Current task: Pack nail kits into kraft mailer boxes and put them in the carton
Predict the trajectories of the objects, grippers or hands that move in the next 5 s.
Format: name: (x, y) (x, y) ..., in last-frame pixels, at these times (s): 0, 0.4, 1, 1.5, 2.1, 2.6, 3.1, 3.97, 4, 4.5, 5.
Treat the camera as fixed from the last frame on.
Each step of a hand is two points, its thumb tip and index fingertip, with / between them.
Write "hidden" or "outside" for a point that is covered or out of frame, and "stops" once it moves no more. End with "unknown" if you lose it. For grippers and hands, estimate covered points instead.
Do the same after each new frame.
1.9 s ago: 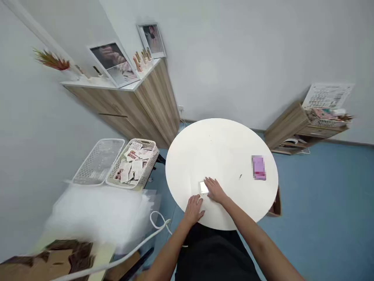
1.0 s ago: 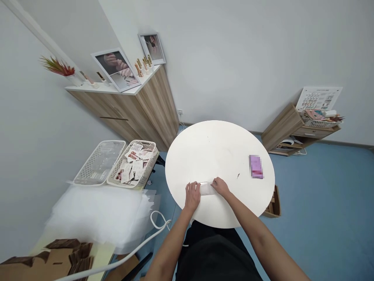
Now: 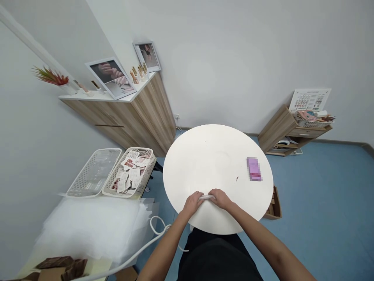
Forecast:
white foam wrap sheet: (206, 195) (205, 190) (207, 192) (206, 194) (203, 187) (204, 185) (198, 184) (198, 184) (199, 184) (202, 177) (202, 177)
left hand: (202, 200)/(204, 196) (202, 189)/(202, 187) (204, 203)/(206, 190) (203, 199)/(204, 196) (198, 187)/(201, 184) (202, 201)/(206, 189) (201, 203)/(206, 191) (194, 191)/(194, 192) (194, 191)/(195, 191) (204, 196)/(204, 187) (202, 196)/(206, 188)
right hand: (211, 197)/(208, 197) (210, 190)/(209, 187) (210, 202)/(206, 190) (210, 198)/(208, 194) (206, 184)/(205, 182) (217, 187)/(222, 186) (208, 192)/(204, 187) (208, 201)/(203, 195) (208, 201)/(203, 196) (210, 199)/(205, 195) (209, 186)/(202, 181)

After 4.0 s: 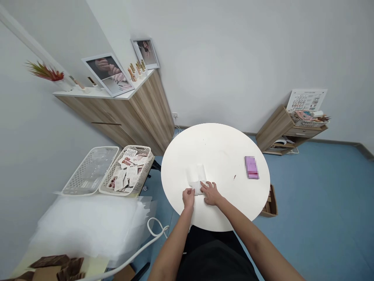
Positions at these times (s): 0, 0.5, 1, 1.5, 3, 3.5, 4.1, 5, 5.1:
white foam wrap sheet: (197, 182) (200, 176) stops
left hand: (193, 189)/(193, 190) (202, 194)/(203, 185) (200, 195)/(204, 186) (199, 182)/(201, 180) (135, 242)/(135, 233) outside outside outside outside
right hand: (206, 199)/(201, 194) (208, 197)/(203, 194) (208, 184)/(200, 180) (211, 180)/(204, 175) (205, 179)/(203, 178) (118, 256)/(114, 257) outside outside outside

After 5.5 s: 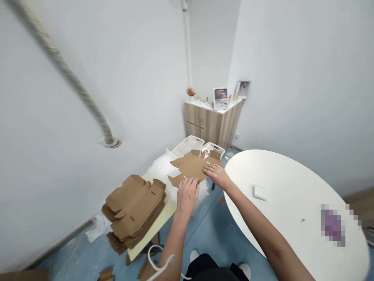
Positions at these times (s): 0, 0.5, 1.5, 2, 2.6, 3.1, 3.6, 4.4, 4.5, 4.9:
kraft mailer box: (194, 167) (277, 180) (290, 207) (292, 206) (288, 205) stops
left hand: (197, 184)/(201, 180) (264, 195)/(273, 193) (263, 218)/(269, 220) (277, 223)/(284, 227) (274, 222)/(282, 228) (283, 226)/(284, 230) (276, 226)/(282, 207) stops
right hand: (208, 173)/(201, 171) (283, 197)/(272, 188) (287, 234)/(282, 232) (286, 227)/(284, 229) (295, 207)/(295, 206) (293, 212)/(290, 210) (296, 212)/(293, 213) (298, 229)/(297, 234) (296, 230)/(296, 237) (297, 228)/(295, 231)

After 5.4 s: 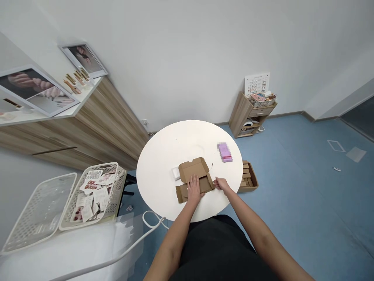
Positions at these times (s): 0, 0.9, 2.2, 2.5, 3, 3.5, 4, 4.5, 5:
left hand: (203, 193)/(198, 176) (205, 194)/(198, 175) (206, 194)/(201, 176) (209, 193)/(201, 174) (198, 189)/(193, 180) (191, 195)/(187, 191) (198, 191)/(194, 181) (206, 196)/(199, 175) (207, 195)/(200, 175)
right hand: (216, 177)/(214, 184) (202, 182)/(208, 182) unknown

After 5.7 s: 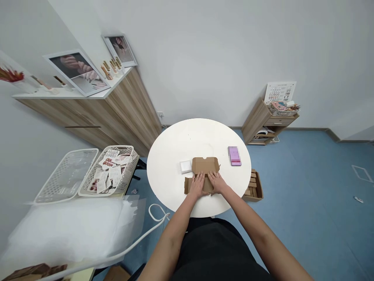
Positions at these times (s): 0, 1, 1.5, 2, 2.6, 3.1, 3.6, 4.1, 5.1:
white foam wrap sheet: (186, 166) (186, 166) (186, 166) (186, 166) (185, 166) (186, 165) (205, 171) stops
kraft mailer box: (205, 175) (206, 175) (206, 175) (206, 174) (206, 167) stops
right hand: (210, 195)/(207, 174) (212, 195)/(206, 174) (211, 194)/(206, 174) (211, 195)/(206, 174) (211, 185)/(206, 167) (210, 184)/(206, 165) (209, 183)/(207, 160) (209, 184)/(207, 161) unknown

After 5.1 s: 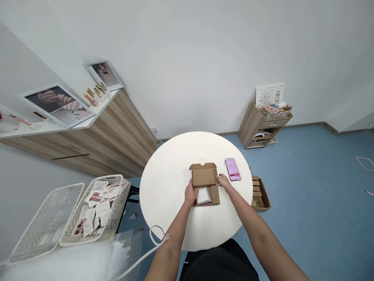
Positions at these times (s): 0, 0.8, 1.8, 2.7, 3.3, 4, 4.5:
kraft mailer box: (205, 184) (206, 185) (207, 186) (209, 197) (210, 204) (206, 197) (203, 190)
left hand: (196, 190)/(194, 177) (197, 190)/(194, 178) (195, 179)/(194, 175) (198, 198)/(198, 189) (201, 218)/(200, 201) (194, 207)/(194, 196) (190, 189)/(190, 186)

